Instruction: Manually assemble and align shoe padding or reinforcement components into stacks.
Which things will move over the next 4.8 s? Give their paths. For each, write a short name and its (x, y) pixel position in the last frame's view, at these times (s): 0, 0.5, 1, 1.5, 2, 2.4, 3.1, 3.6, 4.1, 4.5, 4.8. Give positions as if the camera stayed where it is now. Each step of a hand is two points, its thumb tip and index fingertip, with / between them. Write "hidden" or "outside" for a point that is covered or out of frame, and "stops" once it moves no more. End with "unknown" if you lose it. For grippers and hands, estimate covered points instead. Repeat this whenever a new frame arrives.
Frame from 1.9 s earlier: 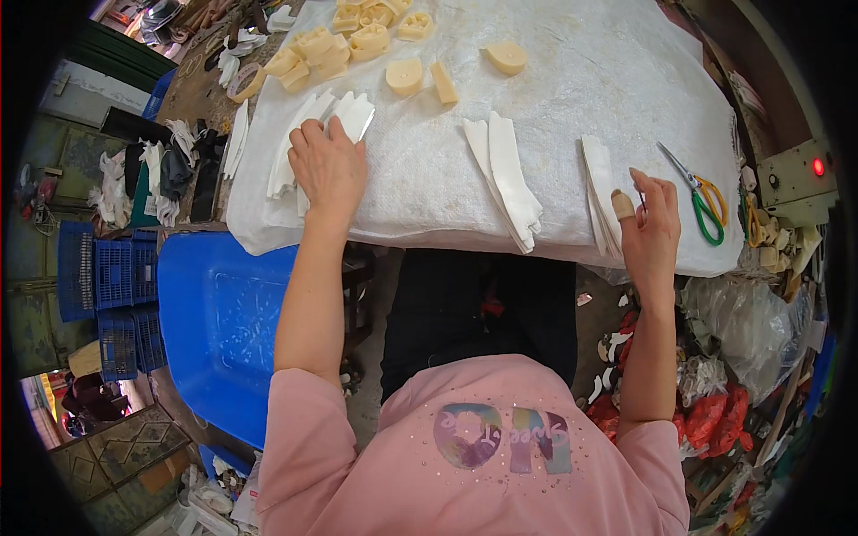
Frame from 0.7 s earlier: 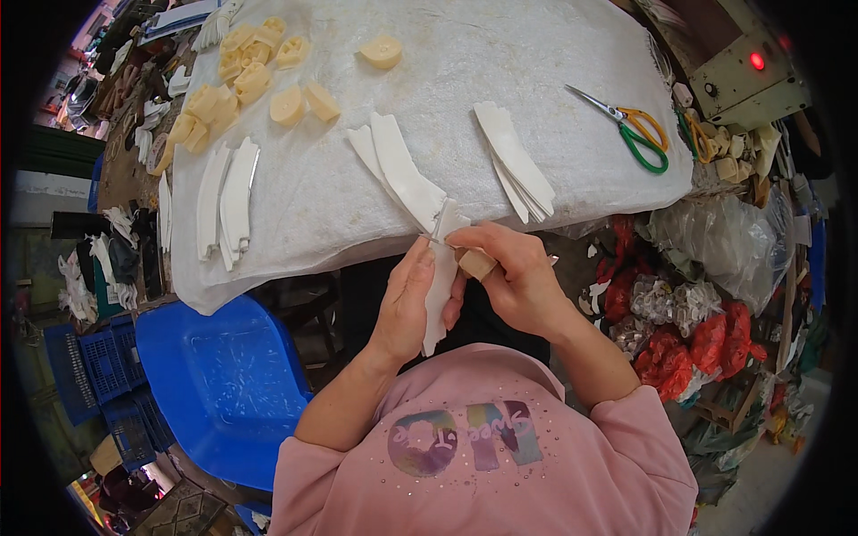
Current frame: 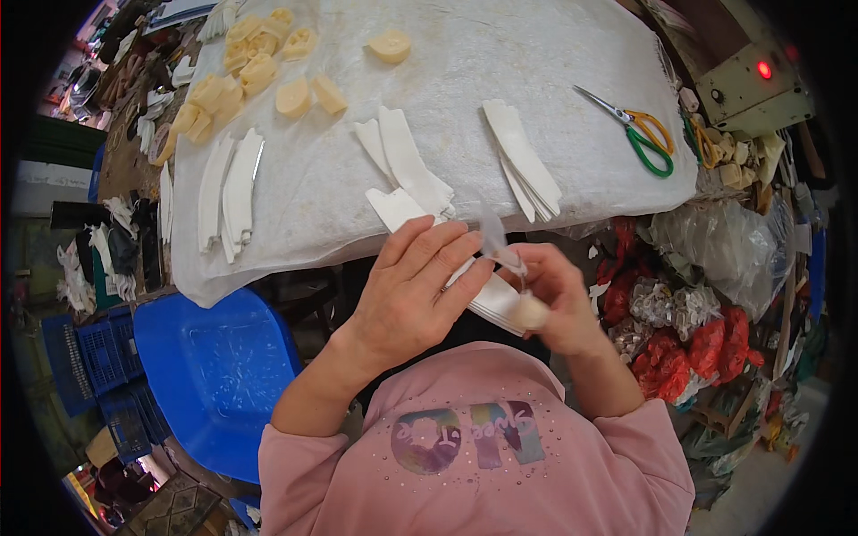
stack of curved white strips: (449, 263) (421, 242) (447, 274) (509, 300) (552, 316) (555, 299) (471, 251) (463, 253) (473, 256) (473, 253) (453, 247)
wooden-handled awl: (523, 281) (491, 263) (534, 285) (572, 305) (564, 274) (547, 270) (516, 263) (503, 274) (507, 265) (508, 257) (533, 232)
translucent film strip: (496, 241) (485, 214) (459, 241) (595, 243) (586, 331) hidden hidden hidden hidden hidden hidden
left hand: (448, 278)/(472, 261) (416, 238)/(430, 208) (432, 246)/(461, 228) (485, 310)/(500, 293) (533, 327)/(537, 318) (521, 303)/(525, 299) (459, 268)/(465, 249) (461, 265)/(450, 257) (459, 262)/(457, 256) (454, 256)/(453, 249) (427, 244)/(430, 235)
right hand: (511, 302)/(505, 251) (483, 281)/(471, 247) (480, 296)/(460, 266) (583, 282)/(579, 242) (605, 348)/(594, 326) (597, 234)/(572, 235) (474, 263)/(476, 243) (467, 281)/(461, 241) (471, 272)/(461, 252) (480, 252)/(464, 254) (506, 233)/(488, 235)

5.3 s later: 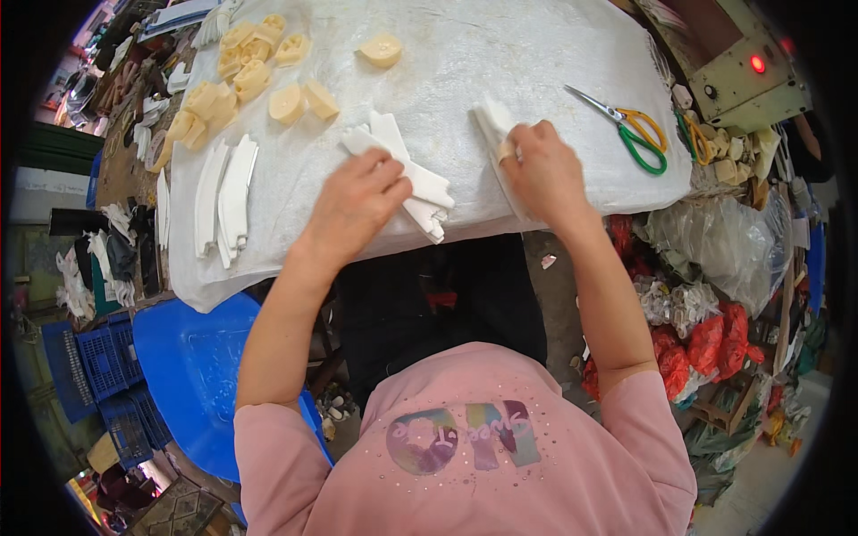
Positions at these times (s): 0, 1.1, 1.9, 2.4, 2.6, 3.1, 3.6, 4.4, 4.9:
stack of curved white strips: (235, 190) (378, 207) (454, 265) (328, 206) (451, 264) (397, 231) (458, 270) (572, 339) (558, 319)
wooden-handled awl: hidden (485, 234) (485, 252) (504, 260) (512, 264) (530, 272) (520, 252) (582, 310) (582, 277)
translucent film strip: hidden hidden hidden (490, 309) (543, 265) (476, 262) (474, 247) (604, 267) (575, 282)
left hand: (384, 187)/(396, 175) (396, 239)/(382, 209) (459, 267)/(471, 253) (332, 190)/(340, 161) (437, 272)/(459, 247) (394, 225)/(404, 183) (452, 264)/(469, 236) (568, 341)/(567, 339) (551, 321)/(554, 321)
right hand: (513, 148)/(524, 139) (495, 253)/(463, 214) (492, 265)/(473, 237) (551, 327)/(527, 315) (539, 293)/(525, 260) (482, 291)/(479, 259) (487, 271)/(476, 255) (610, 287)/(617, 287) (590, 275)/(577, 252)

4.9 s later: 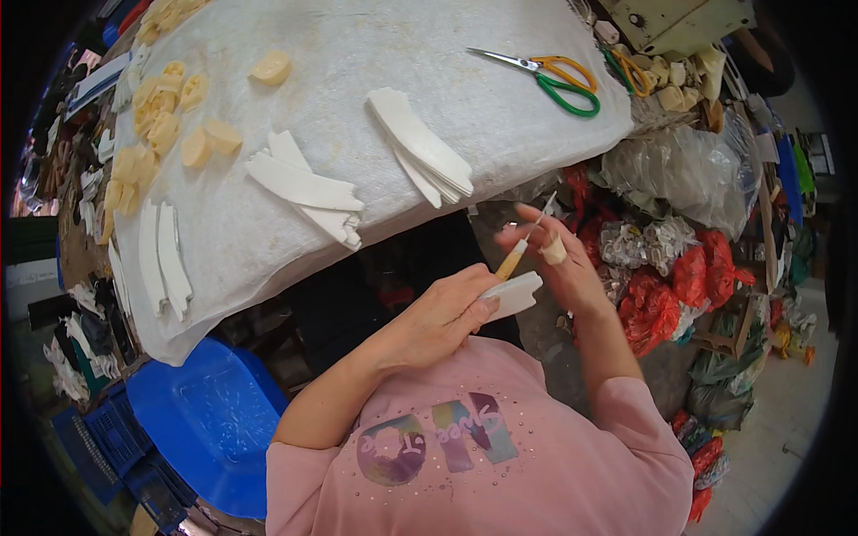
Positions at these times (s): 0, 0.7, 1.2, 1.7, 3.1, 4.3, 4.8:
stack of curved white strips: (504, 299) (332, 270) (358, 265) (403, 257) (375, 264) (355, 250) (294, 183)
wooden-handled awl: (520, 248) hidden hidden hidden (420, 258) (431, 242) (424, 92)
translucent film strip: (528, 249) (510, 265) hidden hidden hidden hidden hidden
left hand: (493, 303)/(502, 300) (310, 255)/(335, 217) (343, 256)/(357, 222) (398, 254)/(400, 220) (371, 265)/(369, 261) (365, 253)/(365, 243) (297, 214)/(299, 194)
right hand: (535, 242)/(518, 220) (543, 286)/(538, 268) (553, 250)/(551, 221) (496, 275)/(496, 227) (384, 274)/(394, 264) (399, 256)/(386, 223) (414, 107)/(422, 91)

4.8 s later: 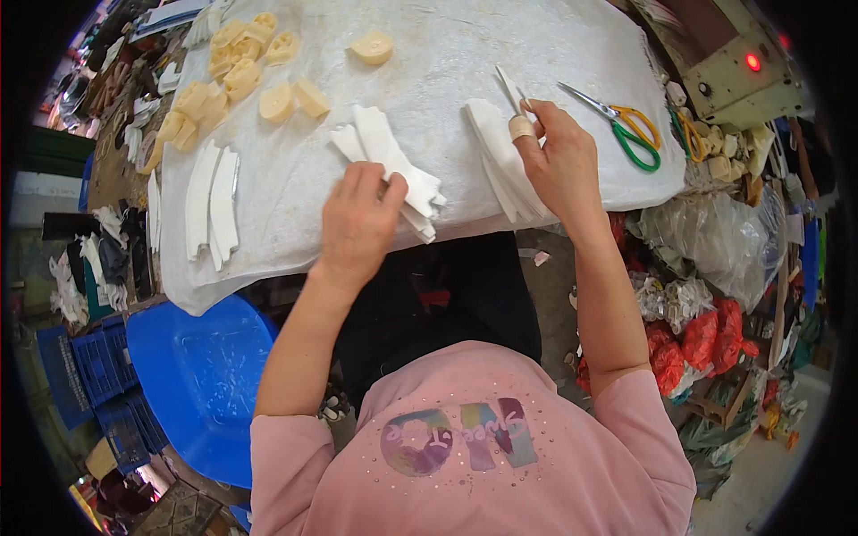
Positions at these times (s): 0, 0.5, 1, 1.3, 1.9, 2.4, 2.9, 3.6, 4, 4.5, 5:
stack of curved white strips: (223, 200) (225, 182) (247, 190) (332, 201) (440, 274) (344, 230) (466, 273) (440, 270) (447, 277) (514, 269) (572, 336)
wooden-handled awl: (528, 114) (561, 156) (556, 205) (502, 229) (476, 245) (550, 273) (547, 296) (480, 252) (499, 252) (597, 317) (591, 304)
translucent film strip: hidden hidden hidden hidden hidden (477, 275) (527, 250) (457, 241) (473, 234) (612, 250) (610, 259)
left hand: (381, 191)/(391, 173) (242, 195)/(222, 174) (261, 193)/(238, 169) (355, 211)/(354, 179) (426, 245)/(455, 235) (346, 215)/(349, 164) (483, 303)/(499, 288) (435, 256)/(446, 217) (431, 249)/(457, 226) (500, 304)/(514, 277) (560, 342)/(569, 330)
right hand: (518, 125)/(525, 112) (540, 156)/(538, 129) (537, 204)/(530, 170) (506, 252)/(484, 225) (474, 271)/(452, 242) (547, 284)/(532, 263) (541, 288)/(522, 252) (489, 273)/(460, 242) (480, 291)/(453, 254) (626, 284)/(627, 252) (608, 309)/(605, 297)

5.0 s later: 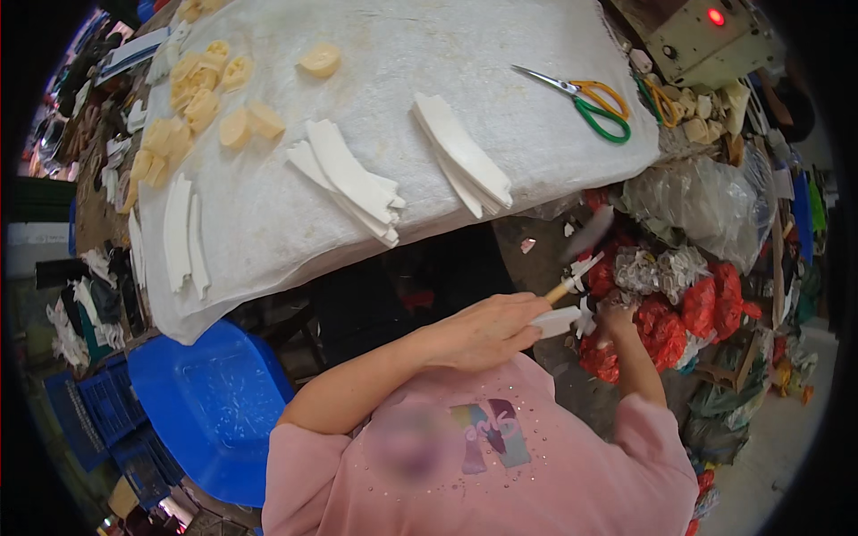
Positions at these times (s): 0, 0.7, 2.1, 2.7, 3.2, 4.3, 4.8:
stack of curved white strips: (546, 324) (406, 226) (430, 261) (434, 266) (430, 268) (424, 270) (271, 138)
wooden-handled awl: (564, 287) (469, 258) (481, 253) (478, 263) (474, 266) (471, 262) (519, 113)
left hand: (536, 331)/(545, 317) (396, 236)/(408, 195) (425, 266)/(421, 259) (427, 270)/(425, 267) (430, 276)/(422, 272) (419, 275)/(414, 267) (270, 154)/(263, 143)
right hand: (592, 286)/(588, 275) (427, 262)/(433, 224) (439, 272)/(432, 259) (444, 275)/(442, 267) (438, 276)/(435, 270) (432, 274)/(433, 271) (493, 124)/(498, 118)

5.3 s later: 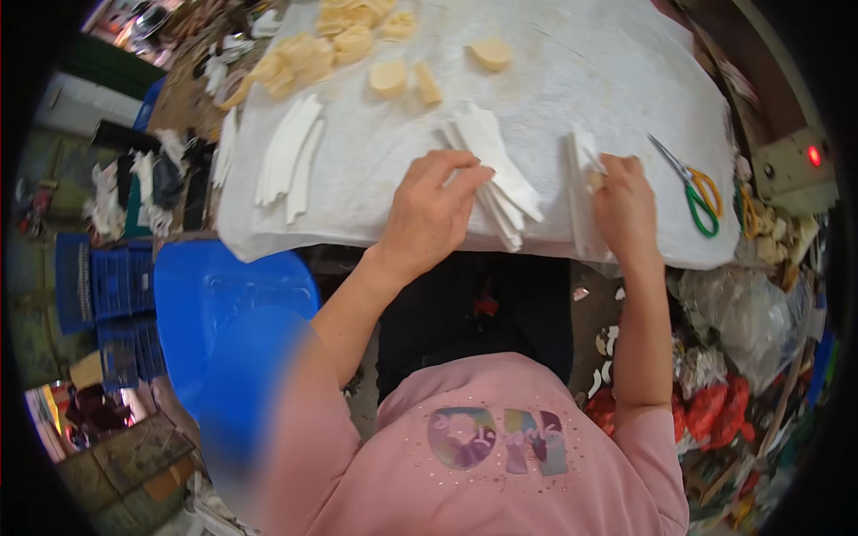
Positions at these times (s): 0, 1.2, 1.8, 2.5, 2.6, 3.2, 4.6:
stack of curved white strips: (491, 158) (524, 169) stops
stack of curved white strips: (284, 147) (531, 285) (460, 208) (541, 298) (544, 299) (520, 277) (586, 368)
wooden-handled awl: hidden (553, 269) (598, 329) (589, 333) (588, 333) (562, 271) (615, 347)
translucent film strip: hidden hidden (459, 312) hidden hidden hidden (660, 327)
left hand: (463, 189)/(483, 172) (538, 278)/(548, 276) (460, 206)/(480, 201) (532, 314)/(561, 307) (535, 315)/(562, 307) (528, 262)/(539, 240) (583, 369)/(584, 365)
right hand: (606, 179)/(603, 160) (551, 291)/(547, 269) (595, 341)/(589, 317) (571, 339)/(578, 296) (565, 338)/(572, 295) (560, 292)/(549, 257) (663, 329)/(657, 322)

